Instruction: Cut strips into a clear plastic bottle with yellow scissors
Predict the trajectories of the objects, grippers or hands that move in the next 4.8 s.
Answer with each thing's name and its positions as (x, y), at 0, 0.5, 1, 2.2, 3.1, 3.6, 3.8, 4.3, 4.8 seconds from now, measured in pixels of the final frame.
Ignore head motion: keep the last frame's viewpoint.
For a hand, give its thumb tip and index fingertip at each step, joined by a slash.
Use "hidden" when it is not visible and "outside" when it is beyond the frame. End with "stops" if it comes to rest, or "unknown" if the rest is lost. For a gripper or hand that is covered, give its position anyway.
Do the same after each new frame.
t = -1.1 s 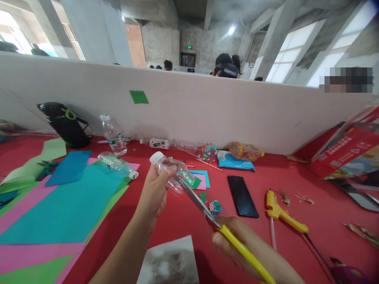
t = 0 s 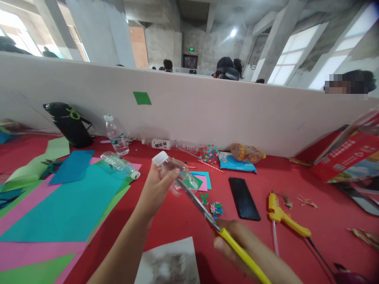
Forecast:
cut clear plastic bottle with white cap: (176, 174) (177, 174) (180, 177) (184, 179) (197, 190) (203, 199) (206, 199) (203, 199) (172, 172)
yellow-handled scissors: (217, 228) (219, 228) (219, 227) (219, 224) (228, 206) (219, 215) (223, 213) (215, 215) (222, 220)
left hand: (181, 168)/(182, 165) (183, 169)/(182, 165) (189, 171)/(185, 168) (188, 178)/(188, 171) (203, 187)/(201, 179) (207, 197)/(209, 183) (210, 199)/(212, 188) (213, 195)/(212, 190) (179, 165)/(175, 164)
right hand: (209, 240)/(225, 245) (206, 240)/(227, 243) (209, 237)/(227, 244) (210, 235)/(225, 242) (215, 210)/(226, 215) (220, 218)/(224, 219) (221, 219)/(224, 221) (221, 220)/(220, 218) (212, 239)/(226, 235)

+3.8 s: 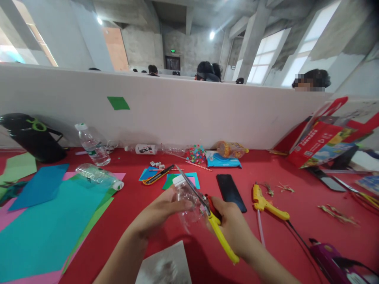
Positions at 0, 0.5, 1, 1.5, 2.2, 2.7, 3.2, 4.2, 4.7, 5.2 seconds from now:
cut clear plastic bottle with white cap: (189, 202) (188, 203) (154, 180) (153, 181) (155, 181) (153, 180) (147, 178) (155, 181) (155, 182) (159, 184)
yellow-handled scissors: (210, 213) (203, 216) (208, 220) (203, 230) (203, 229) (203, 231) stops
left hand: (194, 202)/(196, 190) (197, 197)/(196, 192) (161, 171)/(157, 170) (157, 172)/(157, 170) (159, 171)/(157, 169) (158, 171)/(157, 169) (155, 171)/(153, 169) (162, 175)/(160, 173) (165, 177)/(161, 173) (172, 177)/(166, 174)
right hand: (208, 219)/(211, 220) (208, 220)/(207, 218) (198, 242)/(213, 234) (198, 246)/(209, 252) (198, 245)/(208, 254) (198, 244)/(211, 252) (188, 249)/(212, 244) (194, 243)/(209, 252) (192, 246)/(210, 249) (194, 241)/(212, 251)

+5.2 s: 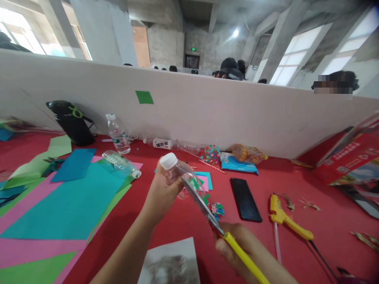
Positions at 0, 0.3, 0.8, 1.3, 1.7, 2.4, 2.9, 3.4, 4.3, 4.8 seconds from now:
cut clear plastic bottle with white cap: (181, 177) (180, 177) (182, 178) (183, 177) (183, 177) (172, 171) (203, 191) (203, 189) (205, 189) (205, 185)
yellow-handled scissors: (222, 233) (223, 233) (224, 232) (224, 231) (224, 231) (224, 219) (225, 204) (239, 197) (254, 189) (254, 191)
left hand: (193, 172)/(187, 168) (192, 175)/(185, 168) (191, 177)/(184, 168) (191, 180)/(187, 169) (192, 179)/(187, 169) (183, 168)/(178, 162) (205, 196)/(205, 176) (202, 195)/(201, 170) (204, 188)/(204, 175) (208, 182)/(203, 169)
right hand: (215, 239)/(228, 253) (215, 239)/(229, 248) (213, 238)/(228, 250) (216, 238)/(230, 249) (213, 236)/(231, 246) (217, 226)/(230, 236) (216, 205)/(225, 208) (222, 202)/(226, 207) (233, 189)/(233, 205) (226, 192)/(231, 199)

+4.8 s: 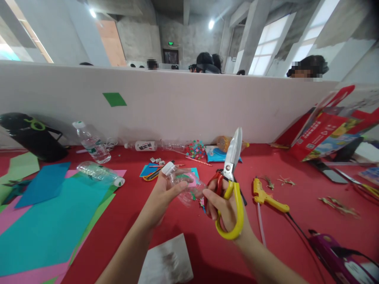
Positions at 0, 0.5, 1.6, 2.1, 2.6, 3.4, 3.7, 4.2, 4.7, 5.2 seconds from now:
cut clear plastic bottle with white cap: (185, 184) (179, 183) (151, 177) (147, 175) (143, 175) (144, 177) (145, 176) (140, 177) (142, 176) (146, 177)
yellow-handled scissors: (230, 181) (224, 184) (197, 219) (198, 221) stops
left hand: (187, 180)/(182, 168) (184, 177)/(176, 170) (152, 167)/(154, 162) (150, 166)/(149, 162) (148, 167)/(147, 161) (149, 167)/(146, 163) (150, 168)/(145, 165) (147, 169)/(141, 164) (150, 170)/(141, 164) (153, 171)/(148, 164)
right hand: (204, 186)/(210, 192) (199, 191)/(204, 201) (191, 237)/(204, 238) (192, 240)/(204, 240) unknown

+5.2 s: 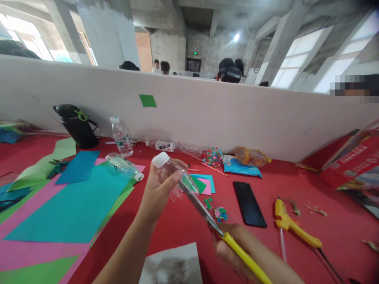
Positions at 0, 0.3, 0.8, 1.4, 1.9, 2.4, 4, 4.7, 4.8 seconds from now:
cut clear plastic bottle with white cap: (174, 175) (176, 177) (180, 180) (182, 180) (181, 180) (181, 179) (181, 179) (206, 193) (206, 194)
yellow-handled scissors: (221, 234) (222, 232) (224, 234) (224, 230) (224, 231) hidden hidden (236, 203) (233, 205)
left hand: (182, 170)/(178, 163) (185, 171)/(180, 164) (190, 175)/(181, 166) (192, 178)/(184, 168) (189, 177)/(183, 169) (188, 179)/(183, 169) (186, 181)/(184, 167) (211, 189)/(208, 178) (212, 191)/(210, 182)
right hand: (218, 243)/(224, 255) (214, 240)/(226, 255) (218, 243)/(228, 252) (217, 240)/(227, 250) (216, 235)/(226, 250) unknown

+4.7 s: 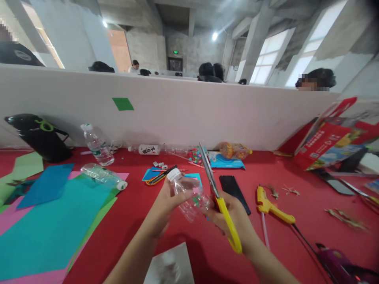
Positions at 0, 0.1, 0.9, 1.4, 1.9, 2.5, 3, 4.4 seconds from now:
cut clear plastic bottle with white cap: (189, 194) (189, 195) (185, 198) (187, 199) (185, 200) (185, 190) (188, 192) (148, 180)
yellow-handled scissors: (219, 199) (216, 201) (216, 203) (212, 203) (205, 206) (221, 193) (220, 197) hidden
left hand: (192, 189)/(190, 178) (192, 191)/(192, 182) (185, 187)/(190, 187) (192, 187)/(192, 180) (194, 195)/(193, 185) (192, 184)/(181, 175) (193, 191)/(188, 177) (148, 169)/(147, 166)
right hand: (202, 206)/(213, 209) (207, 205)/(218, 209) (217, 206)/(220, 208) (221, 208)/(223, 212) (212, 214)/(214, 212) (205, 197)/(209, 204) (202, 202)/(207, 209) unknown

